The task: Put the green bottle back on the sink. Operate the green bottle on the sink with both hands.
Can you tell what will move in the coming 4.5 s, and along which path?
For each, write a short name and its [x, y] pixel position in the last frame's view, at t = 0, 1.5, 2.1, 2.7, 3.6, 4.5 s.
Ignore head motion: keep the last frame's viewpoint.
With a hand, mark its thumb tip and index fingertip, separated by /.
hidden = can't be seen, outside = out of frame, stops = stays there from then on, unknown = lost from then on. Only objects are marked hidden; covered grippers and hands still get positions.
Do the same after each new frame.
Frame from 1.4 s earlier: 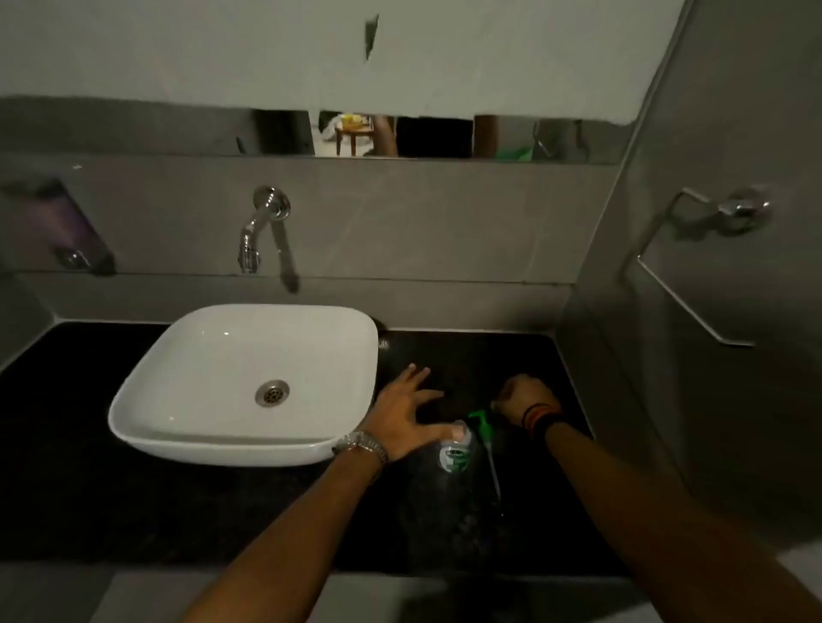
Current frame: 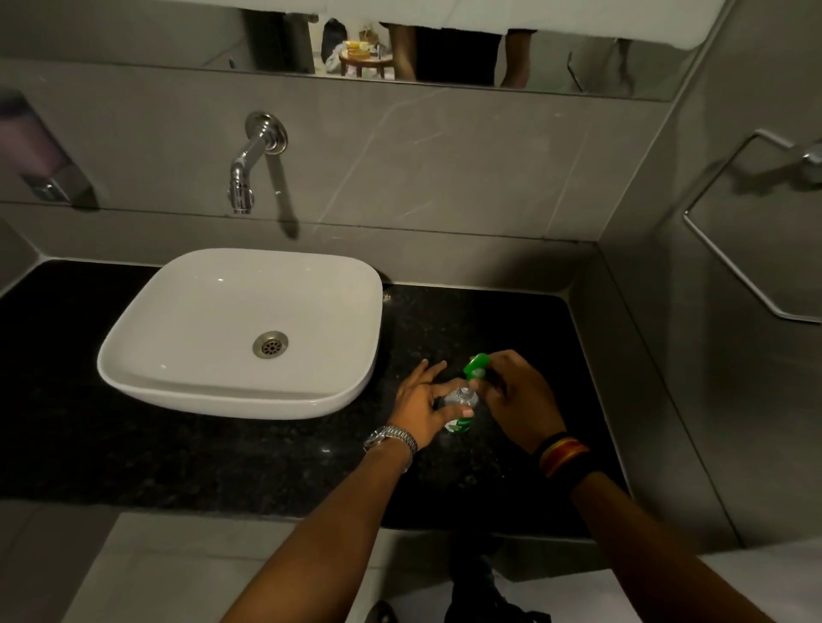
green pump cap with dip tube: [478, 367] [466, 382] [469, 374] [471, 383] [464, 382] [469, 387]
right hand: [475, 380]/[474, 368] [452, 394]/[476, 384] [461, 394]/[469, 383] [460, 400]/[467, 375] [458, 401]/[464, 379] [476, 384]/[459, 387]

